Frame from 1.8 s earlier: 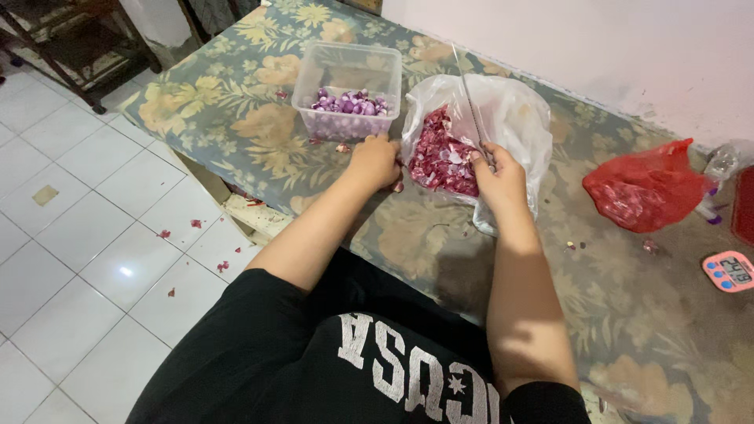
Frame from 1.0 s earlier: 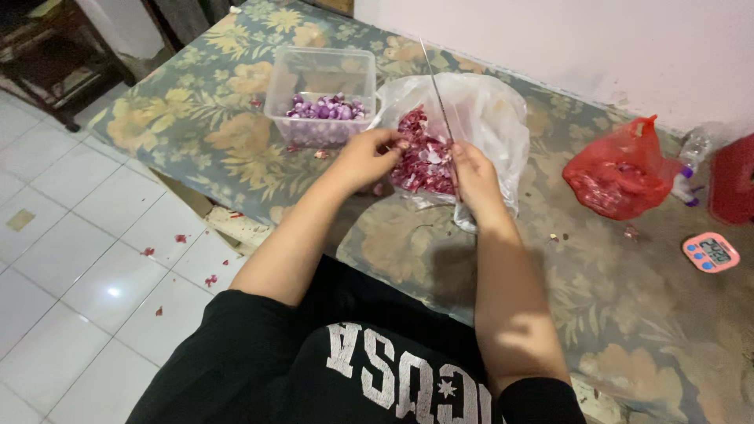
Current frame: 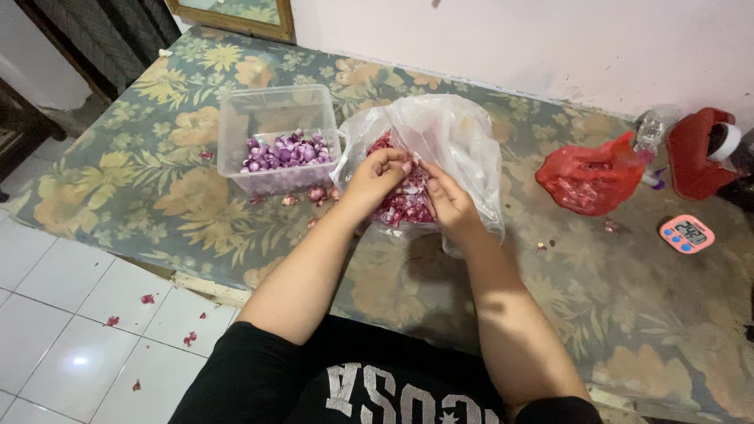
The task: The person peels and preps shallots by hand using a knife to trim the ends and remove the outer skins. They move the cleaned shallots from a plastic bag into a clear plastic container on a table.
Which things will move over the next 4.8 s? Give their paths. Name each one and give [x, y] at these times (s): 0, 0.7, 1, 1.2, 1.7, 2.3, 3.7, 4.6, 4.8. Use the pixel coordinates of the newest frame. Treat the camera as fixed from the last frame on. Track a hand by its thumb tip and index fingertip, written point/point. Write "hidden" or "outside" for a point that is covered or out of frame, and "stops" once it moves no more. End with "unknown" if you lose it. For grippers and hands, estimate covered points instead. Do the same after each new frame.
long kitchen knife: [411, 151] [404, 154] [407, 152] [414, 151] [423, 147] [431, 146] [434, 147] [442, 144] [434, 144]
small purple shallot: [412, 163] [409, 172] [411, 172] [413, 172] [420, 177] [415, 173] [406, 171] [408, 176] [419, 183]
left hand: [405, 167]/[410, 158] [406, 173]/[409, 164] [410, 175]/[409, 159] [411, 175]/[411, 161] [415, 182]/[419, 167] [408, 168]/[419, 172] [403, 172]/[403, 152] [404, 173]/[410, 165] [406, 176]/[417, 173]
right hand: [432, 185]/[423, 169] [423, 187]/[420, 165] [424, 186]/[421, 168] [429, 183]/[421, 169] [436, 176]/[426, 173] [448, 171]/[427, 178] [451, 169]/[432, 178] [457, 166]/[441, 173] [452, 168]/[440, 177]

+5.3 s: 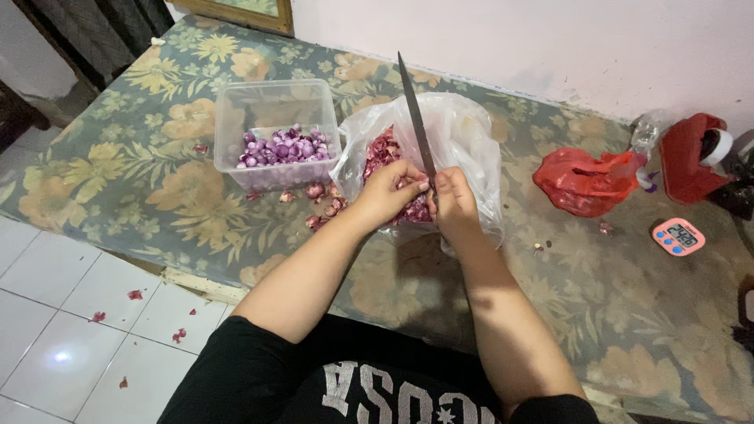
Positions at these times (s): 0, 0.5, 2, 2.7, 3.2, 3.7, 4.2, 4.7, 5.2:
long kitchen knife: [424, 146] [432, 142] [431, 145] [412, 152] [400, 159] [403, 158] [396, 160] [415, 149] [407, 152]
small purple shallot: [423, 184] [423, 183] [422, 185] [396, 159] [401, 169] stops
left hand: [425, 186]/[421, 182] [423, 189]/[422, 183] [417, 187]/[423, 195] [395, 160]/[402, 155] [401, 172]/[408, 173] [401, 172]/[407, 169] [401, 170]/[409, 169] [403, 168]/[407, 169] [404, 174]/[405, 170]
right hand: [439, 176]/[433, 185] [449, 170]/[434, 184] [448, 170]/[438, 184] [428, 181]/[429, 160] [420, 188]/[419, 167] [422, 183]/[418, 165] [416, 189]/[416, 167] [433, 178]/[418, 172] [423, 185]/[416, 172]

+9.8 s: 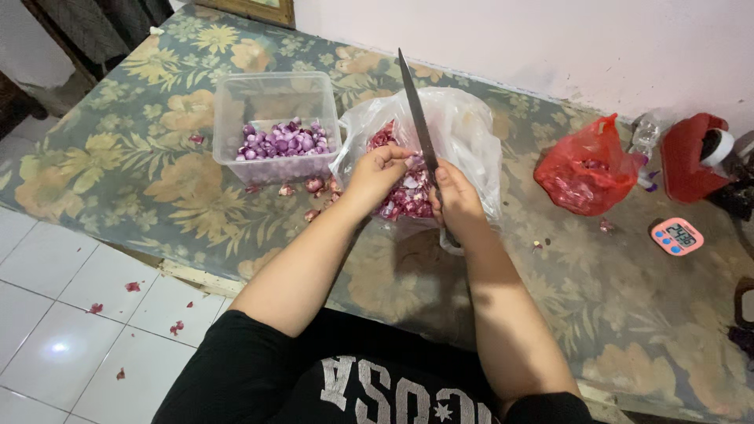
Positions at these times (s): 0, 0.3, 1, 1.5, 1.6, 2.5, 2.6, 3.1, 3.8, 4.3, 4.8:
long kitchen knife: [425, 140] [426, 137] [422, 156] [422, 148] [421, 148] [408, 152] [408, 153] [402, 155] [408, 156] stops
small purple shallot: hidden hidden hidden [398, 156] [401, 160] [407, 162] [407, 162] [408, 159] [413, 162] stops
left hand: [406, 165]/[411, 157] [403, 158]/[410, 150] [334, 124]/[353, 116] [396, 157]/[398, 139] [402, 160]/[404, 144] [406, 166]/[411, 144] [406, 167]/[413, 149] [407, 169]/[415, 146] [410, 167]/[418, 158] [407, 171]/[412, 157] [409, 170]/[409, 161]
right hand: [442, 171]/[428, 160] [440, 170]/[435, 153] [423, 183]/[429, 170] [438, 174]/[432, 163] [439, 175]/[432, 165] [428, 183]/[427, 161] stops

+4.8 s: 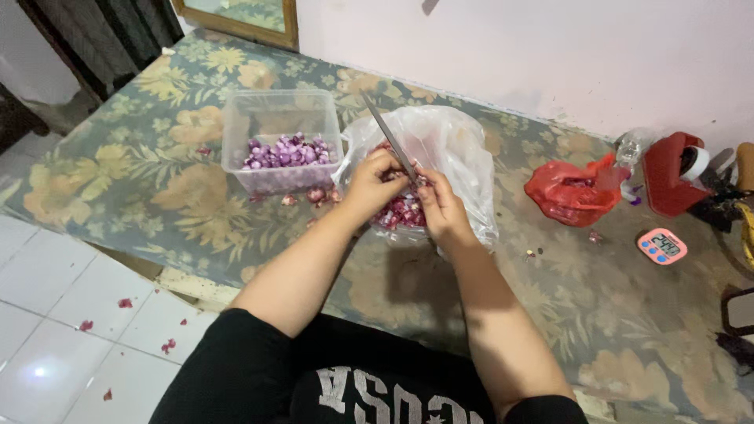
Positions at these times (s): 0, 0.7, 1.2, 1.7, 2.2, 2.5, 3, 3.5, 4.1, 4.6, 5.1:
long kitchen knife: [403, 160] [416, 160] [403, 163] [410, 153] [397, 159] [407, 156] [420, 151] [426, 149] stops
small purple shallot: [408, 174] [406, 180] [404, 173] [406, 173] [401, 172] [402, 170] [402, 170] [402, 170] [403, 171] [403, 172] [393, 165]
left hand: [405, 179]/[404, 170] [407, 185]/[409, 171] [402, 176]/[403, 169] [404, 176]/[407, 164] [402, 176]/[404, 164] [402, 177]/[402, 163] [399, 174]/[408, 161] [393, 167]/[400, 158] [402, 172]/[404, 157] [401, 174]/[412, 163] [394, 166]/[397, 155]
right hand: [422, 191]/[420, 175] [436, 181]/[420, 184] [424, 190]/[418, 174] [427, 185]/[416, 175] [420, 189]/[417, 173] [423, 183]/[412, 175] [438, 172]/[420, 187] stops

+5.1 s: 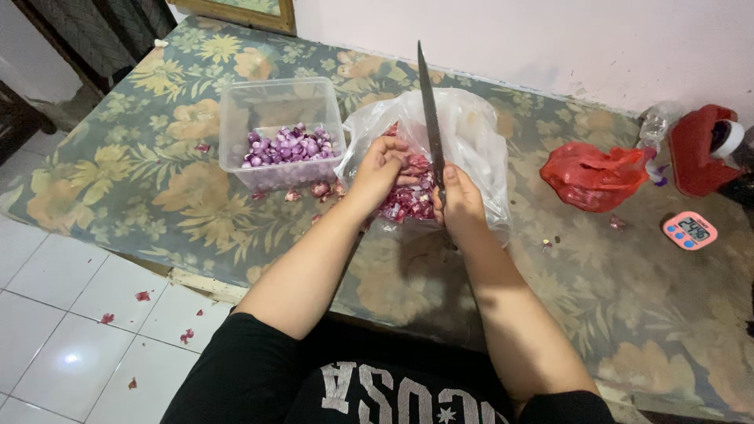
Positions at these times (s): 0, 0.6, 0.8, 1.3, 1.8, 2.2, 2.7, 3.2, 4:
long kitchen knife: [435, 141] [457, 134] [457, 134] [409, 148] [419, 143] [410, 147] [423, 141] [416, 146] [438, 142]
small purple shallot: [401, 157] [403, 155] [405, 152] [408, 159] [416, 156] [412, 157] [418, 163] [411, 161] [410, 159]
left hand: [401, 158]/[404, 145] [399, 155]/[406, 146] [401, 156]/[406, 146] [408, 159]/[415, 158] [409, 158]/[416, 154] [409, 159]/[413, 160] [411, 163]/[417, 156] [410, 160]/[418, 156] [406, 163]/[417, 146]
right hand: [451, 168]/[431, 163] [468, 162]/[452, 153] [468, 162]/[454, 153] [430, 180]/[428, 164] [433, 176]/[428, 153] [429, 180]/[427, 162] [439, 169]/[428, 159] [437, 174]/[424, 167] [455, 165]/[439, 155]

